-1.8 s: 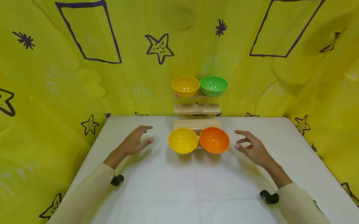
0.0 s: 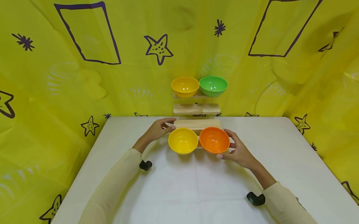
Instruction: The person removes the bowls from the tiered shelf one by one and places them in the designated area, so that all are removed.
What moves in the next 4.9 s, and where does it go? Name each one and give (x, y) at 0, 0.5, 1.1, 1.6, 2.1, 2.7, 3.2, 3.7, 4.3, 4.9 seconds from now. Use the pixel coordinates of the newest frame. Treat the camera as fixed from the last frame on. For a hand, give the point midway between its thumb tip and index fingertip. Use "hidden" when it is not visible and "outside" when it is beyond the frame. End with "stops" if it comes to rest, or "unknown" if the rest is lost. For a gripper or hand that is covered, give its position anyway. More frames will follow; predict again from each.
orange plastic bowl: (214, 141) (214, 141) (215, 141) (216, 142) (218, 145) (220, 152) (219, 159) (216, 165) (211, 173) (202, 179)
right hand: (223, 142) (221, 141) (221, 141) (222, 142) (226, 146) (227, 152) (227, 159) (223, 164) (219, 171) (210, 178)

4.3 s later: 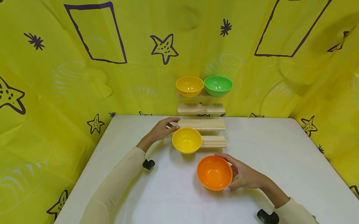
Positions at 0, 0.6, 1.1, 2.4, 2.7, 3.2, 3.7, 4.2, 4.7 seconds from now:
orange plastic bowl: (214, 173) (206, 179) (197, 179) (177, 181) (172, 179) (168, 176) stops
right hand: (223, 172) (214, 178) (205, 178) (183, 180) (179, 176) (175, 174) (176, 175) (177, 175) (183, 176)

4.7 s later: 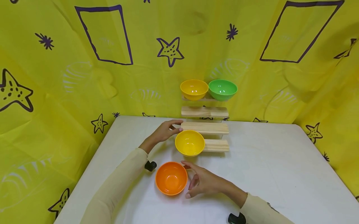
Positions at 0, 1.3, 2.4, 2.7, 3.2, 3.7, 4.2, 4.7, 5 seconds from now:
right hand: (186, 178) (210, 153) (207, 146) (205, 145) (201, 142) (199, 142) (196, 143) stops

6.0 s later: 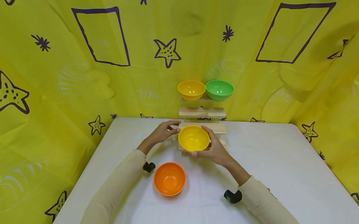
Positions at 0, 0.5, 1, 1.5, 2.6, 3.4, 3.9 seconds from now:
yellow plastic bowl: (194, 139) (196, 140) (199, 144) (201, 147) (208, 156) (208, 164) (209, 166)
right hand: (199, 139) (202, 140) (204, 144) (206, 147) (214, 155) (214, 164) (215, 167)

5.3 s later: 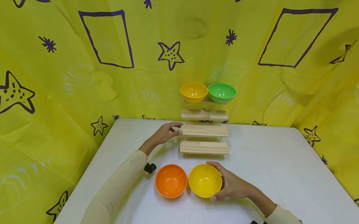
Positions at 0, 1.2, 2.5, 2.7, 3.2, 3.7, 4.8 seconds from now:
right hand: (212, 180) (213, 181) (235, 151) (239, 141) (240, 119) (240, 103) (233, 93)

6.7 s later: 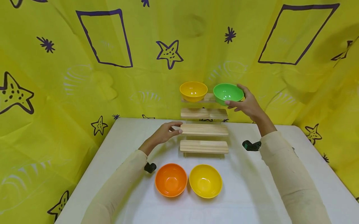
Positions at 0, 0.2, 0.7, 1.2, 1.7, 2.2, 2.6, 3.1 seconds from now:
green plastic bowl: (228, 94) (231, 94) (230, 102) (230, 111) (234, 120) (233, 127) (235, 131) (237, 137)
right hand: (236, 92) (238, 93) (238, 101) (239, 111) (241, 120) (241, 127) (242, 131) (244, 137)

